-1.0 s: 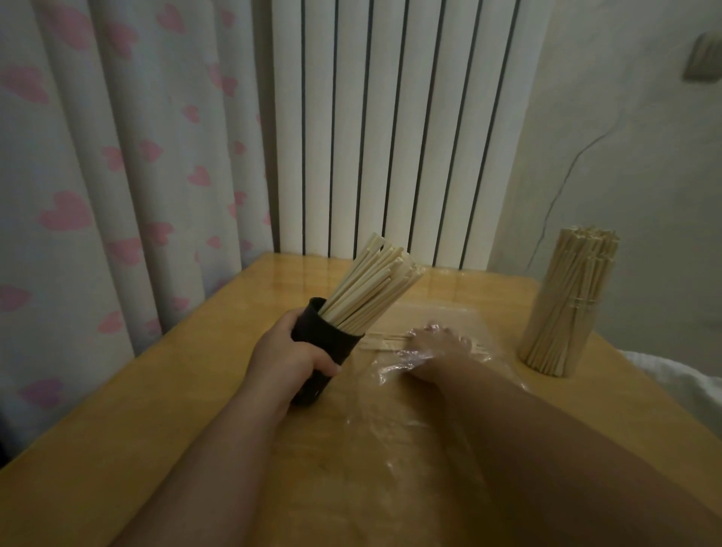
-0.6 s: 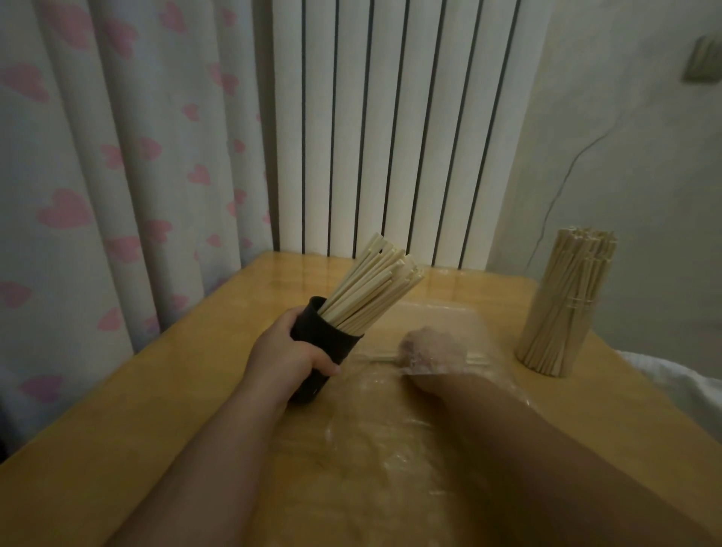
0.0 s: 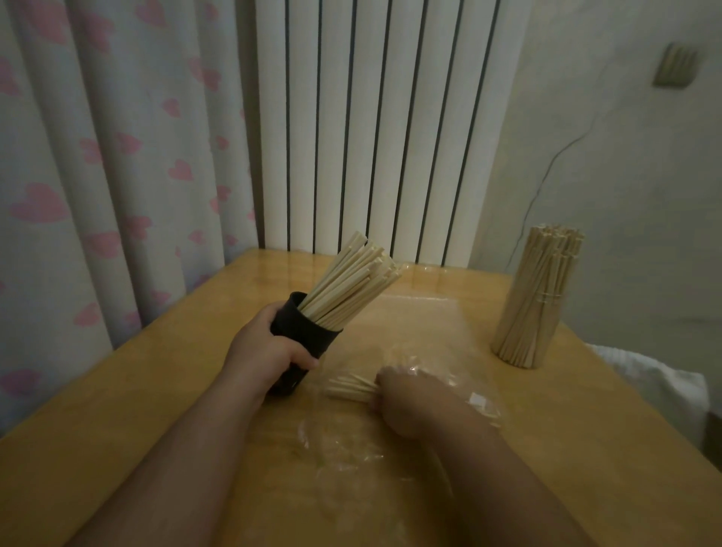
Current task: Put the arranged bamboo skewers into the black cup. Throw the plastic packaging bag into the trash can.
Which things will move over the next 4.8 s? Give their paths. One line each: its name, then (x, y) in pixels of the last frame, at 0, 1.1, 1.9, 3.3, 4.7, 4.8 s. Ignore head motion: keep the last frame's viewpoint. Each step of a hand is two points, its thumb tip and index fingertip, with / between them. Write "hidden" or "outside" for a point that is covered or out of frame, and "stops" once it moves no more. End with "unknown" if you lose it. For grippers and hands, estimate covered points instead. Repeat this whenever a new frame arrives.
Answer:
black cup holding skewers: (299, 342) (298, 343) (300, 344) (311, 348) (288, 318) (293, 311)
small bunch of bamboo skewers: (408, 401) (426, 381) (425, 311) (385, 323) hidden hidden
left hand: (317, 365)/(301, 306) (320, 364)/(303, 305) (315, 374)/(307, 308) (322, 383)/(323, 310) (314, 299)/(273, 273) (318, 294)/(274, 271)
right hand: (373, 396)/(379, 383) (352, 377)/(371, 371) (411, 279)/(415, 292) (405, 283)/(396, 268) (420, 306)/(410, 286) (416, 311)/(406, 294)

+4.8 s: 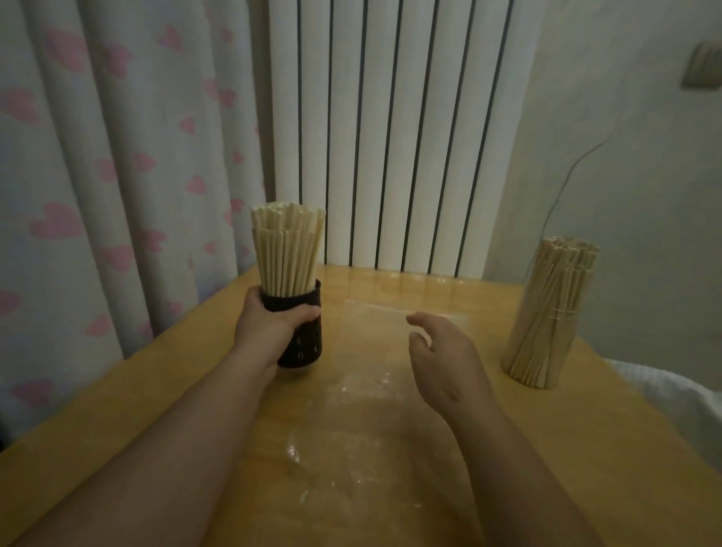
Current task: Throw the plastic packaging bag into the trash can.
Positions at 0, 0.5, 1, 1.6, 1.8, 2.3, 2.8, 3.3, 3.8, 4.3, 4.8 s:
clear plastic packaging bag: (378, 406) (378, 406) (378, 406) (382, 393) (387, 372) (409, 317) (389, 299) (413, 340) (553, 367) outside outside
left hand: (319, 308)/(277, 284) (329, 320)/(285, 298) (314, 371)/(327, 348) (339, 365)/(346, 370) (341, 328)/(351, 328) (341, 343)/(344, 336) (348, 336)/(349, 342) (367, 357)/(367, 342) (438, 360)/(431, 339) outside outside
right hand: (416, 327)/(407, 308) (422, 335)/(409, 323) (481, 374)/(465, 368) (440, 406)/(427, 391) (447, 370)/(441, 366) (470, 334)/(469, 354) (394, 347)/(405, 320) (411, 362)/(410, 362) (537, 393)/(538, 402) outside outside

